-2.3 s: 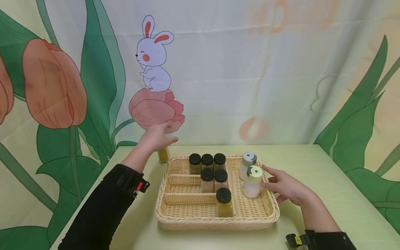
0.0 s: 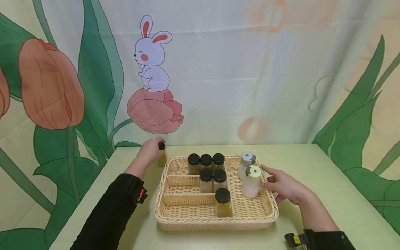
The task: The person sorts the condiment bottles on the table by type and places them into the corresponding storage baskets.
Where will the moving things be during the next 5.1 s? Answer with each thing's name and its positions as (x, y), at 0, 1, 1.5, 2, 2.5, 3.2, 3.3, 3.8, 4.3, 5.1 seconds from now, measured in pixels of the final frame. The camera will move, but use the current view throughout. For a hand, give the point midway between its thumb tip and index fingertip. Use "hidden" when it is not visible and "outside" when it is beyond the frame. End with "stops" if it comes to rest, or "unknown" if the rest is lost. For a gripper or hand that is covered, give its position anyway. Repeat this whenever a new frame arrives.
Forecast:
yellow spice jar with black lid: (162, 154) (161, 155) (160, 153) (160, 149) (158, 145) (162, 144) (163, 144) (165, 145) (170, 149) (176, 157)
left hand: (165, 145) (165, 145) (164, 143) (163, 140) (162, 135) (167, 134) (168, 134) (170, 136) (175, 139) (181, 146)

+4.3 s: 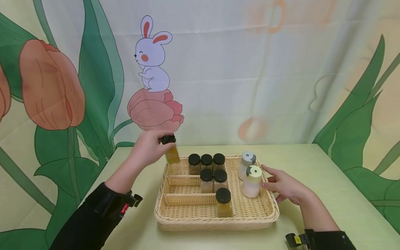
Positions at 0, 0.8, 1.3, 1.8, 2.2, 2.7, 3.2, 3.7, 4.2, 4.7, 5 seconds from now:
yellow spice jar with black lid: (171, 149) (176, 158) (180, 162) (182, 170) (186, 176) (190, 184) (194, 188) (198, 196) (202, 200) (205, 200) (207, 203)
left hand: (175, 139) (181, 146) (185, 151) (188, 159) (191, 165) (195, 172) (199, 177) (201, 186) (205, 191) (209, 189) (211, 192)

